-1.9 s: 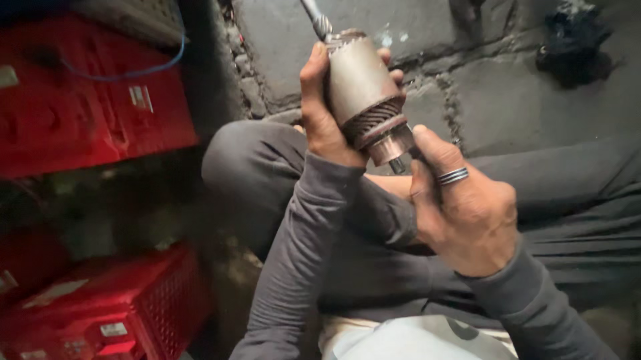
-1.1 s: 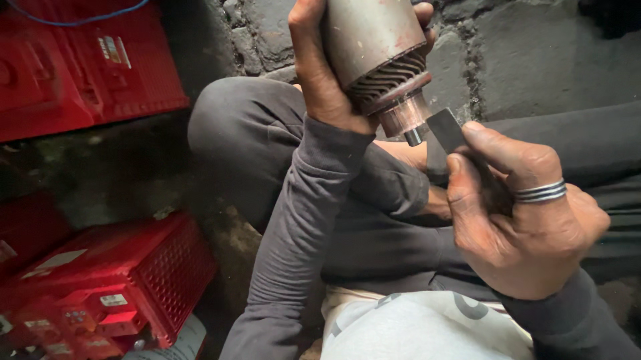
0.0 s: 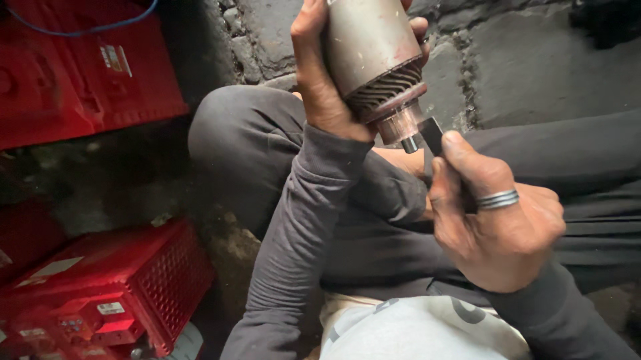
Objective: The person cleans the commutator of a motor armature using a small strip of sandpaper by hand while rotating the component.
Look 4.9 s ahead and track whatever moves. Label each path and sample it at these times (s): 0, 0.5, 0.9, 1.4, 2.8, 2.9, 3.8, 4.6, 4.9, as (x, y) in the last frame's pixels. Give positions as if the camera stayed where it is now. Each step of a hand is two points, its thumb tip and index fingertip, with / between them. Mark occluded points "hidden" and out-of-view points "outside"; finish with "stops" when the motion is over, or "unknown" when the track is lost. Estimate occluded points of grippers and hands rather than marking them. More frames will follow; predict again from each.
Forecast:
metal motor armature with copper commutator: (375, 52) (371, 38) (372, 32) (377, 36) (377, 35) (375, 35) (374, 22) (374, 40) (369, 39)
flat dark scraper blade: (439, 148) (432, 148) (440, 144) (444, 141) (446, 149) (439, 157) (537, 134) (451, 161) (450, 160)
left hand: (303, 7)/outside outside outside outside outside outside outside outside outside
right hand: (439, 158)/(450, 129) (428, 136)/(437, 115) (435, 140)/(445, 117) (447, 159)/(459, 129) (448, 160)/(461, 136) (438, 171)/(449, 143) (535, 150)/(564, 128) (448, 168)/(467, 140) (449, 167)/(464, 138)

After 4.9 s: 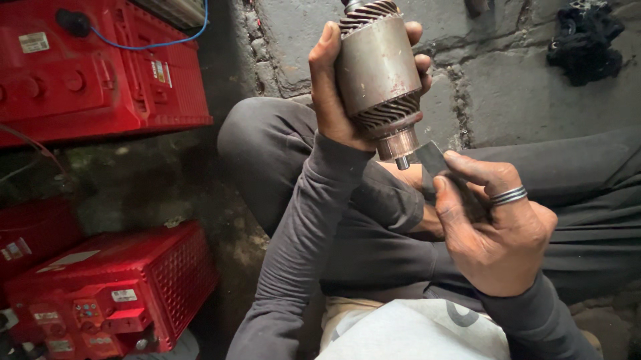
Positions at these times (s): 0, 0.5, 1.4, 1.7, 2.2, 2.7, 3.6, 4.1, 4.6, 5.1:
flat dark scraper blade: (443, 174) (442, 173) (436, 163) (437, 166) (437, 169) (438, 169) (444, 178) (438, 171) (442, 172) (440, 166)
left hand: (320, 29)/(412, 36) (319, 29)/(406, 31) (323, 27)/(409, 37) (324, 27)/(405, 36) (319, 29)/(408, 33) (318, 28)/(404, 33) (316, 30)/(400, 30) (326, 35)/(402, 37) (327, 30)/(414, 35) (327, 33)/(410, 34)
right hand: (442, 180)/(455, 155) (440, 180)/(454, 157) (433, 168)/(444, 151) (434, 173)/(446, 154) (434, 173)/(446, 153) (437, 173)/(448, 153) (439, 182)/(455, 162) (439, 179)/(449, 158) (439, 176)/(452, 159) (438, 171)/(452, 157)

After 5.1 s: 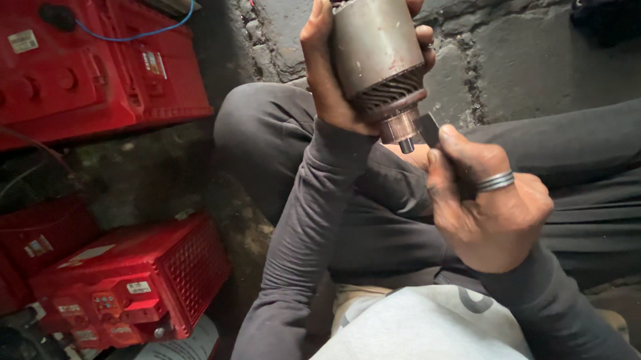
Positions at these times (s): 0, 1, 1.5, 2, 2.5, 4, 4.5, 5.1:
flat dark scraper blade: (438, 146) (446, 151) (441, 149) (443, 138) (454, 151) (449, 148) (446, 131) (447, 132)
left hand: (309, 14)/(399, 6) (305, 15)/(400, 22) (301, 19)/(401, 19) (313, 15)/(405, 20) (319, 9)/(403, 17) (322, 9)/(394, 4) (326, 11)/(404, 10) (329, 12)/(404, 10)
right hand: (437, 152)/(449, 135) (441, 159)/(458, 137) (438, 150)/(453, 133) (440, 147)/(458, 135) (447, 151)/(462, 138) (445, 148)/(460, 130) (442, 146)/(458, 129) (440, 140)/(460, 122)

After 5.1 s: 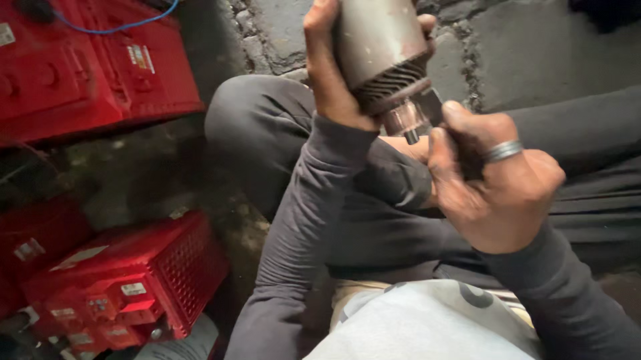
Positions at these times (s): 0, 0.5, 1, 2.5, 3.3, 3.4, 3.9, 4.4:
metal motor armature with copper commutator: (381, 44) (388, 38) (382, 38) (382, 43) (389, 51) (387, 51) (387, 57) (392, 54)
flat dark scraper blade: (442, 123) (457, 140) (445, 121) (447, 135) (451, 117) (454, 133) (448, 122) (468, 137)
left hand: (321, 3)/outside outside outside outside (323, 9)/outside (316, 8)/outside (318, 19)/(383, 11) (402, 76)/(365, 6)
right hand: (436, 132)/(455, 113) (452, 141)/(468, 120) (441, 136)/(459, 114) (444, 139)/(462, 121) (452, 131)/(466, 115) (453, 141)/(468, 123) (447, 140)/(464, 122) (457, 139)/(476, 123)

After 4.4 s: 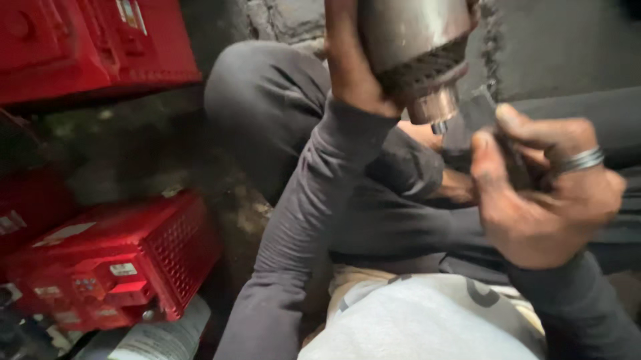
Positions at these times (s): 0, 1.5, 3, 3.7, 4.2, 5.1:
metal motor armature with copper commutator: (415, 34) (406, 36) (377, 12) outside outside (384, 6)
flat dark scraper blade: (493, 130) (463, 134) (537, 134) (557, 141) (511, 155) (471, 125)
left hand: (428, 58)/outside outside outside outside outside outside
right hand: (480, 131)/(503, 114) (464, 146)/(478, 118) (527, 156)/(554, 133) (555, 167)/(578, 143) (501, 172)/(533, 132) (471, 130)/(492, 90)

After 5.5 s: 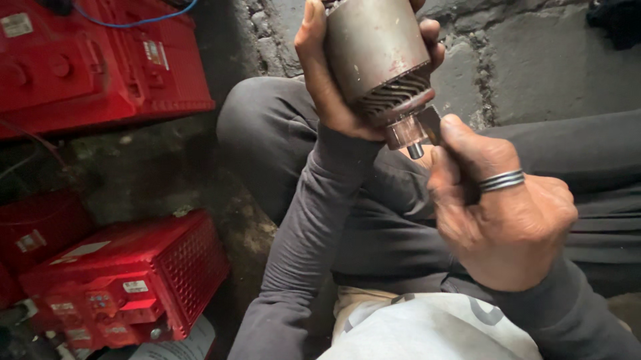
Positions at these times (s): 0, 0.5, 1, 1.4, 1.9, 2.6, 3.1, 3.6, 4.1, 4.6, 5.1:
metal motor armature with copper commutator: (380, 52) (378, 52) (384, 54) (379, 49) (381, 52) (385, 56) (391, 64) (393, 58) (365, 59) (376, 61) (356, 45)
flat dark scraper blade: (440, 140) (448, 157) (452, 150) (453, 149) (453, 147) (448, 139) (449, 142) (455, 141) (472, 155) (496, 150) (496, 149)
left hand: (299, 16)/(403, 9) (303, 20)/(399, 5) (316, 19)/(404, 8) (308, 18)/(397, 13) (310, 26)/(406, 10) (313, 31)/(401, 3) (334, 21)/(403, 12) (332, 19)/(412, 24) (294, 31)/(387, 24) (298, 33)/(405, 24) (281, 23)/outside
right hand: (441, 152)/(455, 122) (449, 165)/(461, 135) (452, 158)/(461, 128) (456, 168)/(466, 134) (454, 162)/(467, 134) (442, 149)/(459, 127) (446, 152)/(457, 129) (455, 153)/(467, 130) (468, 165)/(477, 138) (496, 164)/(512, 135) (496, 170)/(511, 144)

